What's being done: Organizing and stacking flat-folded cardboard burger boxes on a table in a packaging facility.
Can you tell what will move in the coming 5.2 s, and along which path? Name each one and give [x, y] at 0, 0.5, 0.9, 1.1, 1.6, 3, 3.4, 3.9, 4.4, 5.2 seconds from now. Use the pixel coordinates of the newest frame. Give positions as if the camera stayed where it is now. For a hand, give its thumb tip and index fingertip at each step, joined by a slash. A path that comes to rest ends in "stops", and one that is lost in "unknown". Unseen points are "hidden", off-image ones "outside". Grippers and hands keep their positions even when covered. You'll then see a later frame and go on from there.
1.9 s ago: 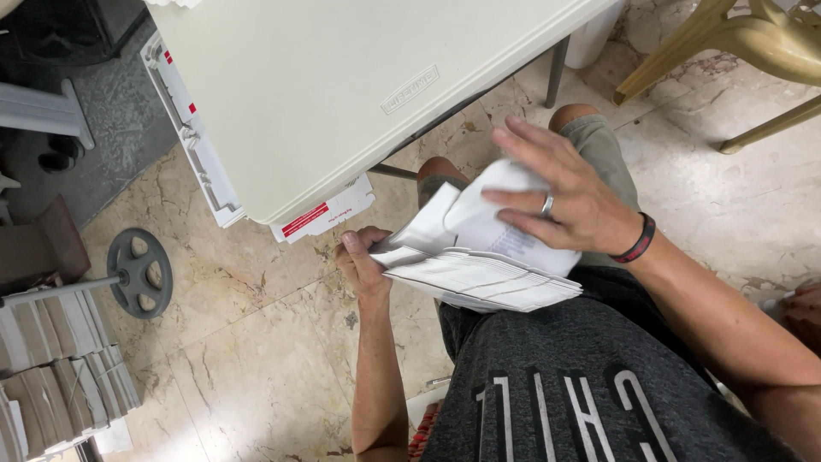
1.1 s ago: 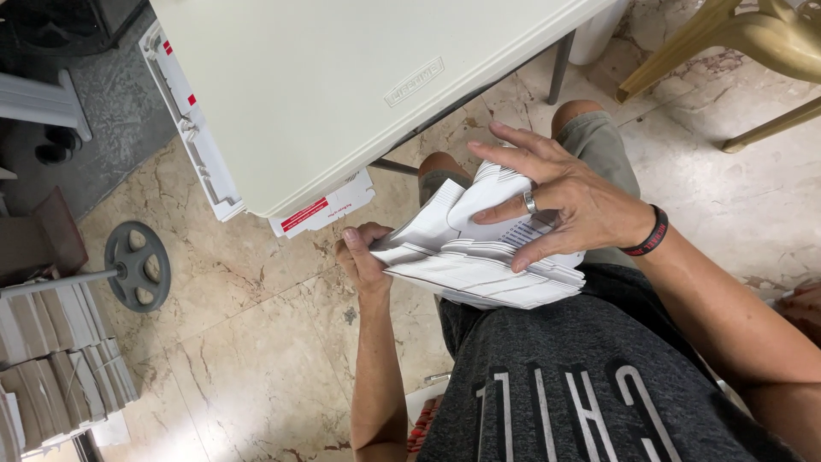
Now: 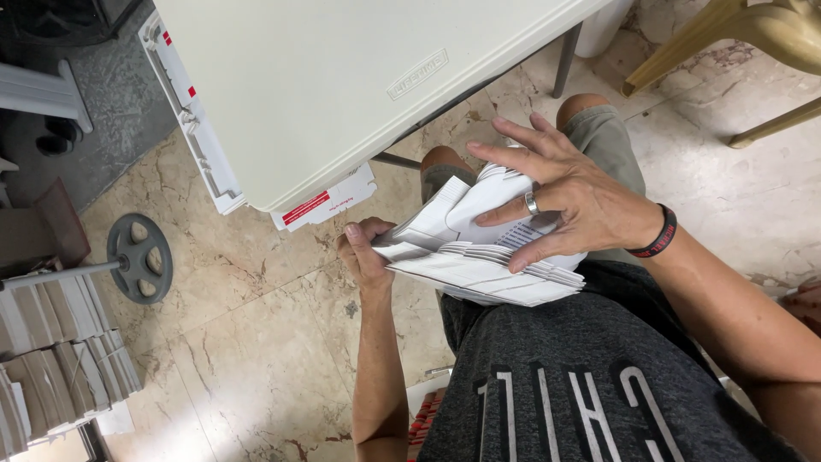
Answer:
right hand: [514, 274]/[482, 228] [504, 236]/[482, 205] [510, 244]/[483, 198] [510, 243]/[483, 196] [512, 219]/[469, 218] [505, 267]/[471, 225] [503, 237]/[463, 230] [502, 276]/[468, 233] [495, 252]/[466, 228] [492, 280]/[460, 237]

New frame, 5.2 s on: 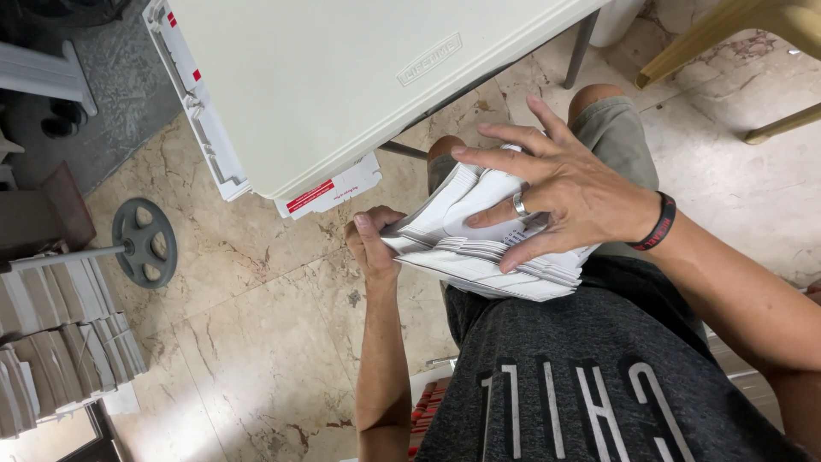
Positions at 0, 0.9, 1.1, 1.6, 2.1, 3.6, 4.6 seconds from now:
right hand: [501, 271]/[469, 227] [497, 234]/[461, 224] [496, 289]/[466, 226] [505, 267]/[467, 223] [497, 239]/[465, 213] [489, 249]/[460, 207] [498, 281]/[461, 241]

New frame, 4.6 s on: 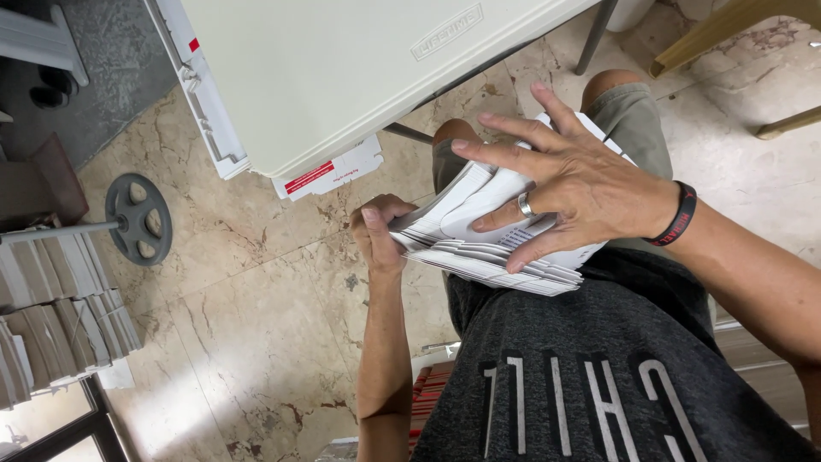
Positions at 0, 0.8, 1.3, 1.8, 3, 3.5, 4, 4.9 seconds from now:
right hand: [510, 272]/[474, 229] [513, 271]/[476, 231] [498, 234]/[459, 220] [497, 276]/[470, 226] [501, 270]/[470, 229] [500, 281]/[467, 236] [500, 278]/[469, 238] [489, 284]/[468, 239]

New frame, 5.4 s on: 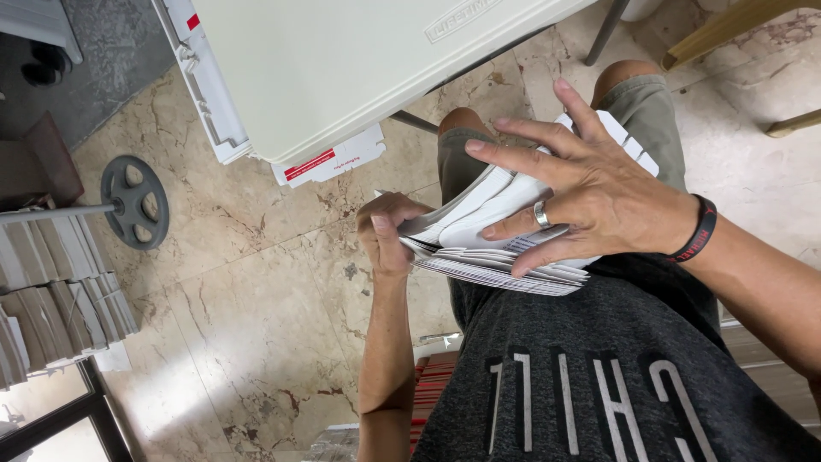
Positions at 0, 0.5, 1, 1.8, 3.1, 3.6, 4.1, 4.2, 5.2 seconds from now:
thick bundle of flat white burger boxes: [508, 218] [510, 223] [509, 219] [510, 218] [543, 271] [564, 223] [566, 168] [556, 166] [528, 167]
thin bundle of flat white burger boxes: hidden hidden hidden hidden hidden hidden outside outside [322, 38]
left hand: [380, 217]/[433, 217] [380, 216]/[435, 217] [381, 210]/[432, 214] [382, 212]/[432, 216] [494, 337]/[517, 241] [524, 311]/[542, 279] [136, 24]/outside outside [344, 173]/[355, 180]
right hand: [511, 278]/[481, 234] [498, 242]/[480, 222] [494, 294]/[475, 234] [507, 269]/[478, 236] [514, 244]/[563, 182] [576, 169]/[616, 150] [609, 104]/[615, 72] [610, 99]/[615, 73] [600, 80]/[617, 50]

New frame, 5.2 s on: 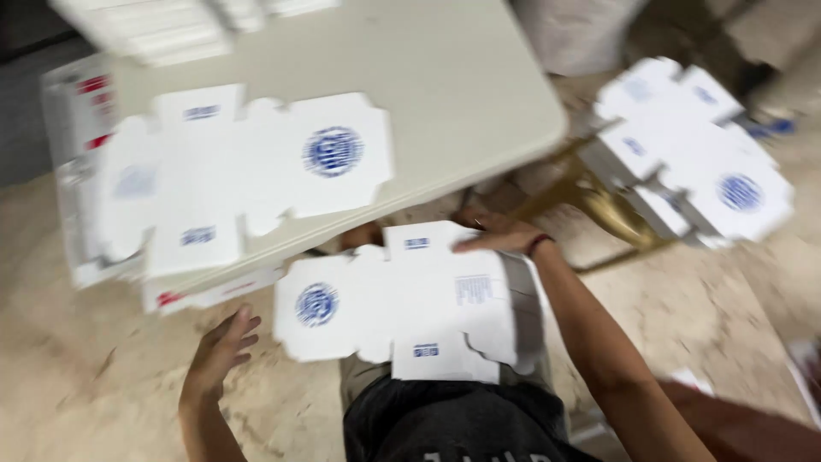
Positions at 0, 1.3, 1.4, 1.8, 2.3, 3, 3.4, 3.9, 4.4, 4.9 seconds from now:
thick bundle of flat white burger boxes: [410, 303] [321, 68] [321, 72] [310, 99] [340, 86] [344, 76] [309, 69] [319, 70] outside [818, 122]
left hand: [241, 306]/[250, 311] [167, 164]/[119, 126] [173, 160]/[126, 121] [189, 174]/[111, 133] [198, 168]/[94, 97] [196, 161]/[102, 110] [200, 170]/[141, 137] [204, 172]/[172, 148] outside [647, 77]/[645, 66]
right hand: [455, 244]/[466, 222] [459, 53]/outside [455, 53]/outside [444, 63]/outside [515, 63]/[532, 14] [514, 47]/[511, 8] [479, 13]/outside [498, 17]/outside outside [790, 231]/[788, 235]

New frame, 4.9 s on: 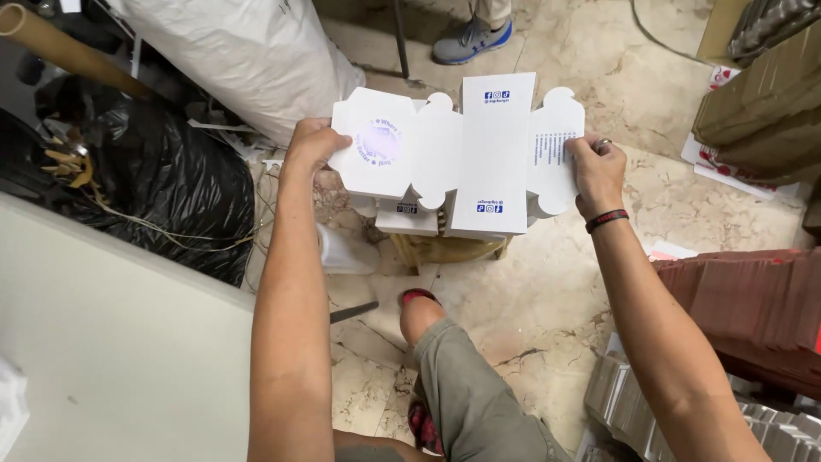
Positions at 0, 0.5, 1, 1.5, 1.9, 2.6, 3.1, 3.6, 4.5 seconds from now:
thick bundle of flat white burger boxes: [459, 151] [459, 144] [322, 278] [322, 278] [322, 278] hidden hidden hidden hidden
left hand: [354, 143]/[348, 129] [370, 134]/[339, 137] [368, 106]/[326, 111] outside outside outside outside outside outside
right hand: [566, 145]/[568, 147] [538, 145]/[555, 171] [595, 155]/[597, 152] [449, 352]/[452, 309] outside/[193, 453] outside outside outside outside

